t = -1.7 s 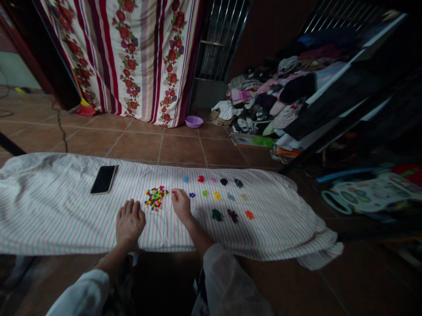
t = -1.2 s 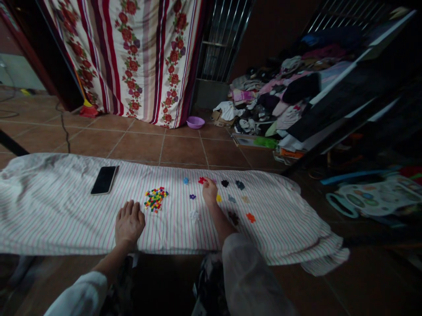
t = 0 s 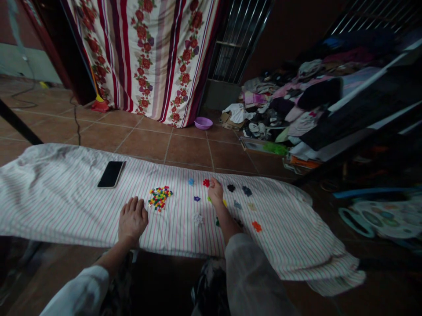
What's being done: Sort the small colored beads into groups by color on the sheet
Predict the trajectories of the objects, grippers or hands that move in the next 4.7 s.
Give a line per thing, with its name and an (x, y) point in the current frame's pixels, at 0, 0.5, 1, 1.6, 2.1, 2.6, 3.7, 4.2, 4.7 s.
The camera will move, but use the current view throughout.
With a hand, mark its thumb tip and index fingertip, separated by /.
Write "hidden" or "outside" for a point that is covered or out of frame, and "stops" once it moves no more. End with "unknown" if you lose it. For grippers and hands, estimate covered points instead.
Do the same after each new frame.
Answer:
red bead: hidden hidden hidden (169, 190) (172, 188) (178, 187) (208, 181) hidden hidden
right hand: (212, 185)/(209, 178) (177, 191)/(171, 189) (171, 192)/(168, 190) (170, 192)/(169, 190) (172, 189)/(173, 189) (177, 186)/(177, 186) (211, 180)/(207, 178) (175, 192)/(167, 187) (169, 186)/(165, 186)

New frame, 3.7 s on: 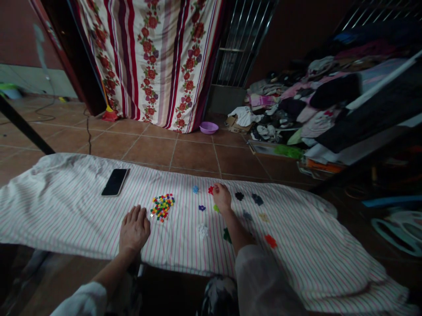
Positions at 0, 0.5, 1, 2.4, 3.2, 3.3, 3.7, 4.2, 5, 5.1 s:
red bead: hidden hidden (170, 194) (188, 190) (215, 190) (215, 191) hidden hidden hidden hidden
right hand: (215, 188)/(212, 185) (178, 201)/(169, 195) (172, 194)/(167, 194) (187, 189)/(187, 190) (217, 193)/(212, 187) (218, 194)/(213, 188) (218, 192)/(214, 186) (177, 197)/(171, 197) (169, 195)/(167, 195) (170, 195)/(168, 194)

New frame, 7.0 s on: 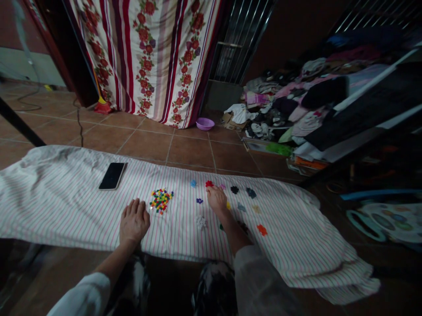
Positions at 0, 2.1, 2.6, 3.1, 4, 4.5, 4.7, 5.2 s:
right hand: (209, 192)/(206, 192) (194, 262)/(185, 255) (183, 243)/(175, 239) (183, 233)/(176, 228) (171, 194)/(168, 193) (176, 195)/(172, 194) stops

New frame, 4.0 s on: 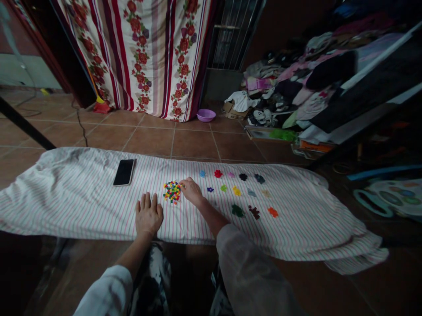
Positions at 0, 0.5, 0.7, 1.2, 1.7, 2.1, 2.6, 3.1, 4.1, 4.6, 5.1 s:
dark green bead: hidden hidden hidden (183, 187) (185, 185) (210, 191) (233, 208) (232, 207) (235, 208) hidden hidden
right hand: (182, 186)/(179, 185) (187, 187)/(183, 186) (186, 188)/(181, 186) (186, 189)/(183, 187) (187, 190)/(183, 186) (214, 196)/(209, 191) (236, 210)/(230, 205) (232, 210)/(227, 209) (235, 208)/(230, 204) (200, 198)/(195, 195) (176, 188)/(172, 189)

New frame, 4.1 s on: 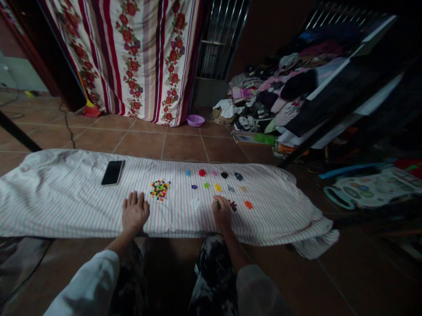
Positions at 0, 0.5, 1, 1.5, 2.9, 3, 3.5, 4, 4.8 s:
lime green bead: hidden hidden hidden (161, 185) (207, 183) (207, 183) (206, 185) (204, 186) hidden
right hand: (215, 202)/(212, 199) (184, 194)/(180, 192) (163, 186)/(159, 188) (162, 185)/(160, 187) (208, 184)/(205, 184) (208, 184)/(204, 184) (206, 185)/(204, 185) (205, 189)/(202, 187) (212, 192)/(204, 183)

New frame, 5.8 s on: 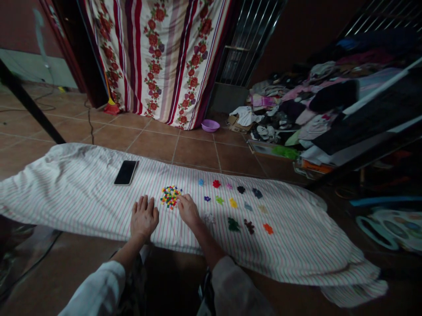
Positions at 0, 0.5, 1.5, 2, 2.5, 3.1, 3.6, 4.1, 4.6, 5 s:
yellow-green bead: hidden hidden (175, 196) (179, 196) (201, 192) (218, 197) hidden hidden hidden hidden
right hand: (180, 202)/(175, 196) (177, 199)/(171, 195) (177, 199)/(174, 197) (178, 198)/(176, 198) (203, 194)/(199, 190) (221, 199)/(216, 198) (222, 201)/(219, 196) (183, 204)/(177, 203) (174, 195)/(169, 197) (172, 195)/(169, 197)

